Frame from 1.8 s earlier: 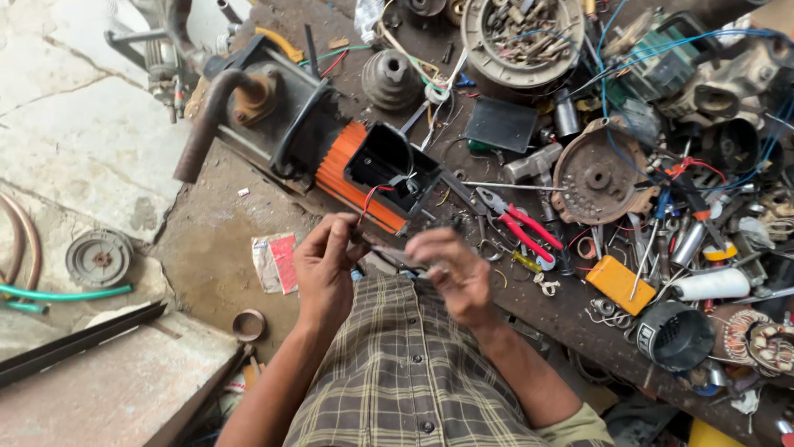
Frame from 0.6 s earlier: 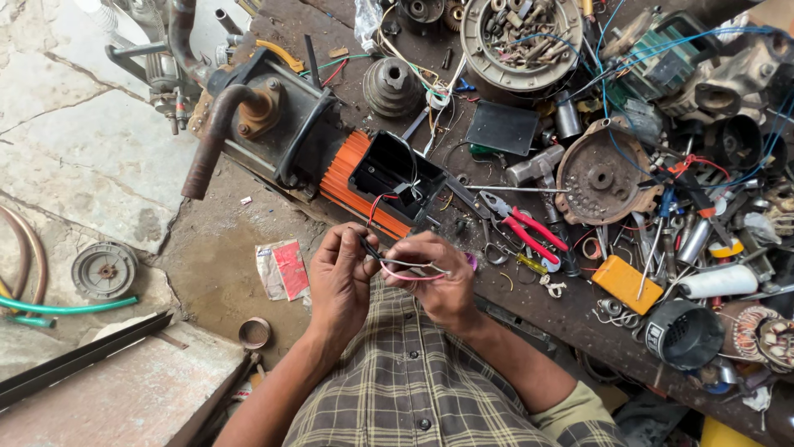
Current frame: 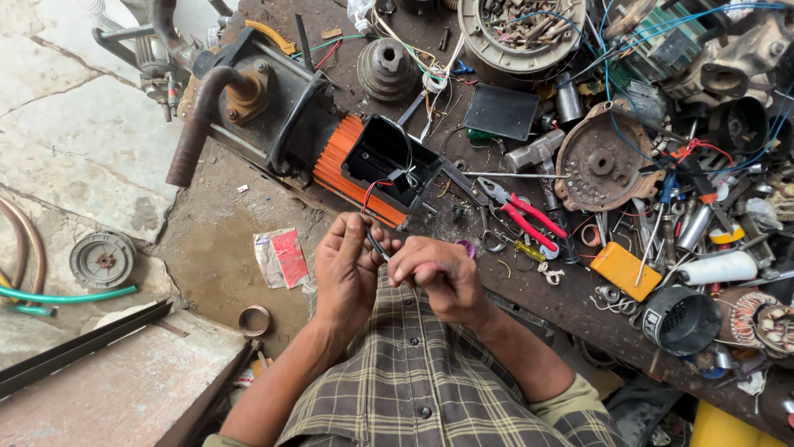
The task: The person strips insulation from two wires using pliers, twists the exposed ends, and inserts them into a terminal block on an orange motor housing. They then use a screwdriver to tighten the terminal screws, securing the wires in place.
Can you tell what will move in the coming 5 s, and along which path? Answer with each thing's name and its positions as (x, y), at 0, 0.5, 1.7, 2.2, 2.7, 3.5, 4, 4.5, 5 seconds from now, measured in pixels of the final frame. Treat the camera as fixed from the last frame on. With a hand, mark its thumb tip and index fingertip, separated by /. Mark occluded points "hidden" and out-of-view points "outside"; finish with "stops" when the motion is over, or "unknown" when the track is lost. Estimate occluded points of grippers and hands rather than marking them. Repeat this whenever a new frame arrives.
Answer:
black cable with pink and white wires: (388, 258) (406, 272) (434, 266) (406, 260) (395, 267) (386, 263) (366, 275) (307, 271) (376, 260)
left hand: (349, 217)/(365, 223) (362, 224)/(370, 238) (430, 273)/(431, 254) (406, 274)/(400, 263) (387, 252)/(396, 247) (341, 236)/(367, 228) (343, 271)/(360, 290) (232, 246)/(248, 258) (334, 220)/(362, 231)
right hand: (411, 273)/(403, 274) (434, 279)/(426, 296) (471, 245)/(436, 237) (404, 277)/(410, 262) (424, 284)/(424, 281) (398, 272)/(405, 257) (420, 312)/(420, 313) (628, 238)/(637, 225) (559, 198)/(562, 182)

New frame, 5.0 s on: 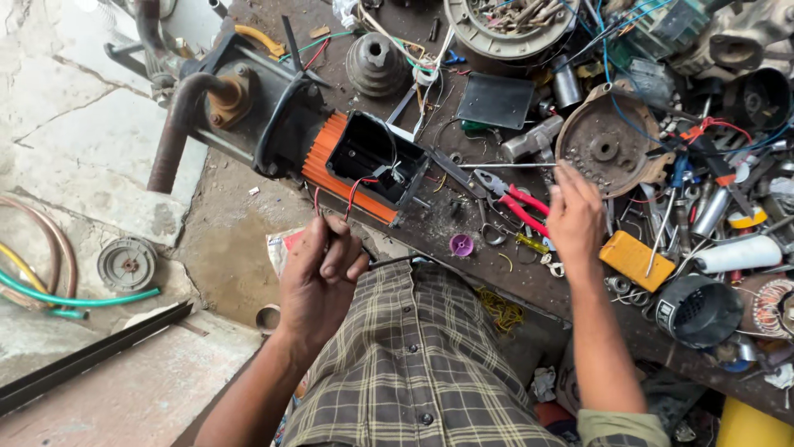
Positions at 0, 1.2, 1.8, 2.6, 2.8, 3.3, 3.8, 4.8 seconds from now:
black cable with pink and white wires: (354, 258) (399, 260) (401, 238) (418, 210) (422, 199) (436, 210) (457, 219) (445, 228)
long metal scissors: (475, 190) (475, 190) (475, 190) (513, 195) (531, 233) (488, 233) (529, 191) (489, 184)
left hand: (310, 220)/(337, 230) (392, 270)/(397, 260) (401, 244)/(408, 231) (417, 214)/(426, 216) (421, 205)/(429, 206) (455, 208)/(455, 207) (454, 230)/(468, 197) (442, 241)/(444, 234)
right hand: (555, 186)/(557, 169) (406, 259)/(407, 253) (486, 227)/(490, 201) (515, 239)/(505, 232) (504, 283)/(516, 236) (468, 299)/(483, 240) (473, 239)/(491, 208) (459, 224)/(472, 186)

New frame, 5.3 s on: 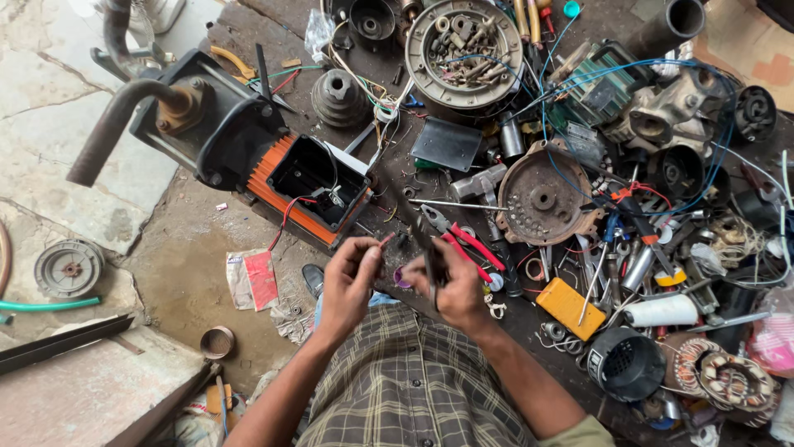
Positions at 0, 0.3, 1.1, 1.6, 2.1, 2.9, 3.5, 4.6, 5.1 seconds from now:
black cable with pink and white wires: (380, 245) (370, 240) (384, 249) (388, 251) (389, 236) (364, 238) (376, 242) (382, 246) (384, 257)
long metal scissors: (421, 240) (439, 269) (435, 271) (433, 274) (432, 261) (414, 267) (425, 266) (451, 232) (415, 192)
left hand: (378, 251)/(383, 248) (367, 250)/(372, 245) (386, 254)/(392, 247) (398, 263)/(391, 262) (391, 246)/(388, 246) (362, 238)/(365, 236) (376, 244)/(384, 240) (394, 258)/(386, 251) (375, 263)/(380, 264)
right hand: (408, 277)/(421, 239) (434, 320)/(447, 261) (435, 294)/(445, 272) (434, 300)/(443, 272) (419, 295)/(437, 263) (407, 309)/(422, 265) (417, 308)/(432, 261) (429, 268)/(443, 244) (407, 263)/(405, 242)

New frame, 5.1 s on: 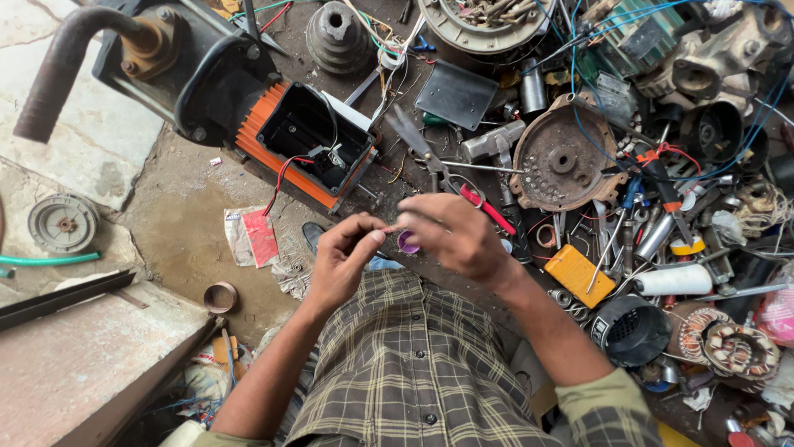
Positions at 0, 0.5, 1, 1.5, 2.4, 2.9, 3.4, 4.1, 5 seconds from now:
black cable with pink and white wires: (388, 230) (395, 235) (409, 236) (400, 232) (361, 230) (389, 234) (386, 236) (379, 243) (375, 245)
small black rubber grommet: (409, 196) (409, 196) (409, 196) (409, 196) (406, 204) (404, 230) (398, 232) (393, 235) (387, 239)
left hand: (379, 236)/(384, 237) (388, 246)/(388, 237) (404, 246)/(403, 236) (396, 241)/(396, 227) (354, 242)/(358, 226) (386, 247)/(388, 230) (380, 247)/(385, 229) (384, 248)/(376, 239) (377, 249)/(381, 242)
right hand: (413, 237)/(412, 214) (412, 242)/(411, 232) (430, 238)/(425, 226) (420, 242)/(423, 225) (410, 204)/(401, 194) (411, 232)/(402, 220) (408, 234)/(396, 224) (400, 246)/(401, 228) (394, 246)/(393, 229)

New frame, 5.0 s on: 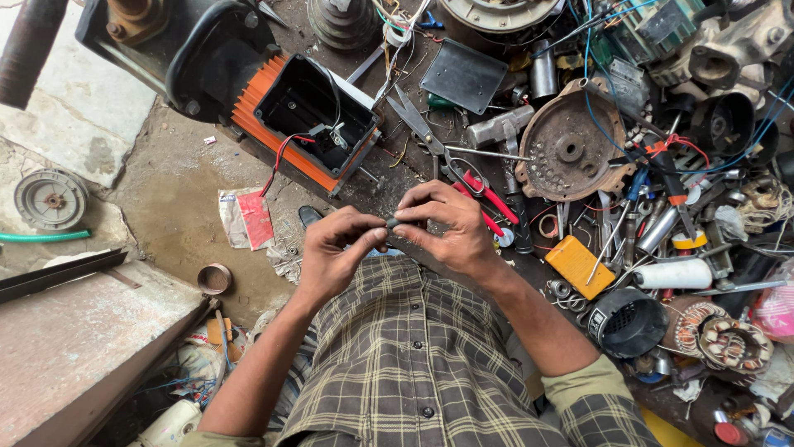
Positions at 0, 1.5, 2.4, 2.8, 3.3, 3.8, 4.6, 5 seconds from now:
black cable with pink and white wires: (380, 230) (369, 235) (373, 232) (380, 236) (380, 236) (376, 238) (428, 211) (405, 221)
small black rubber grommet: (393, 225) (381, 229) (385, 228) (392, 233) (391, 232) (384, 234) (419, 221) (409, 235)
left hand: (381, 234)/(385, 227) (373, 243)/(380, 231) (390, 240)/(387, 225) (392, 247)/(393, 234) (384, 240)/(394, 231) (386, 248)/(387, 245) (413, 228)/(424, 244) (398, 228)/(414, 240)
right hand: (399, 231)/(399, 214) (390, 223)/(391, 211) (399, 231)/(401, 230) (408, 229)/(409, 233) (410, 223)/(406, 226) (390, 233)/(393, 223) (440, 198)/(450, 195) (409, 223)/(406, 208)

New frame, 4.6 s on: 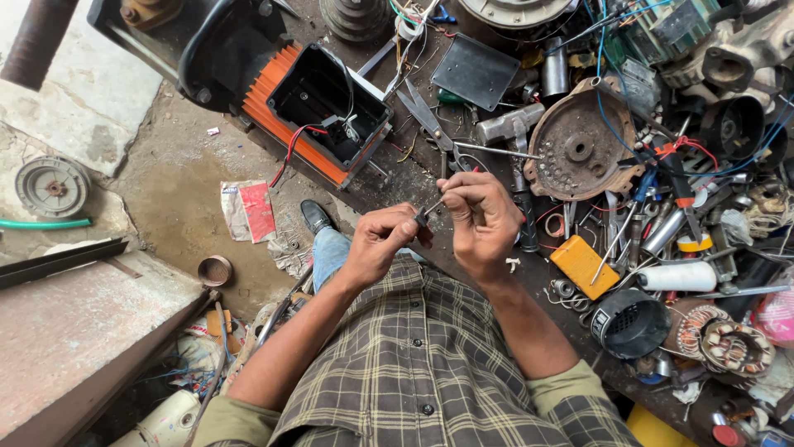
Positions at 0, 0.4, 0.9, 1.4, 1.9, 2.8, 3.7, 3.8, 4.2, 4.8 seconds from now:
black cable with pink and white wires: (429, 209) (406, 219) (410, 228) (384, 254) (371, 269) (342, 230) (354, 239) (358, 240) (341, 229) (334, 252)
small black rubber grommet: (419, 219) (409, 232) (415, 235) (388, 257) (366, 274) (351, 229) (352, 239) (352, 240) (353, 244) (353, 262)
left hand: (414, 226)/(425, 242) (399, 226)/(414, 239) (410, 244)/(417, 261) (385, 265)/(393, 256) (362, 280)/(376, 266) (343, 243)/(346, 227) (357, 263)/(359, 238) (352, 248)/(356, 239) (327, 216)/(339, 218) (317, 224)/(323, 237)
right hand: (442, 196)/(451, 193) (410, 221)/(407, 206) (417, 215)/(427, 209) (384, 259)/(398, 243) (368, 257)/(376, 250) (344, 249)/(341, 215) (353, 235)/(361, 225) (352, 241)/(360, 231) (363, 246)/(362, 239) (426, 241)/(403, 264)

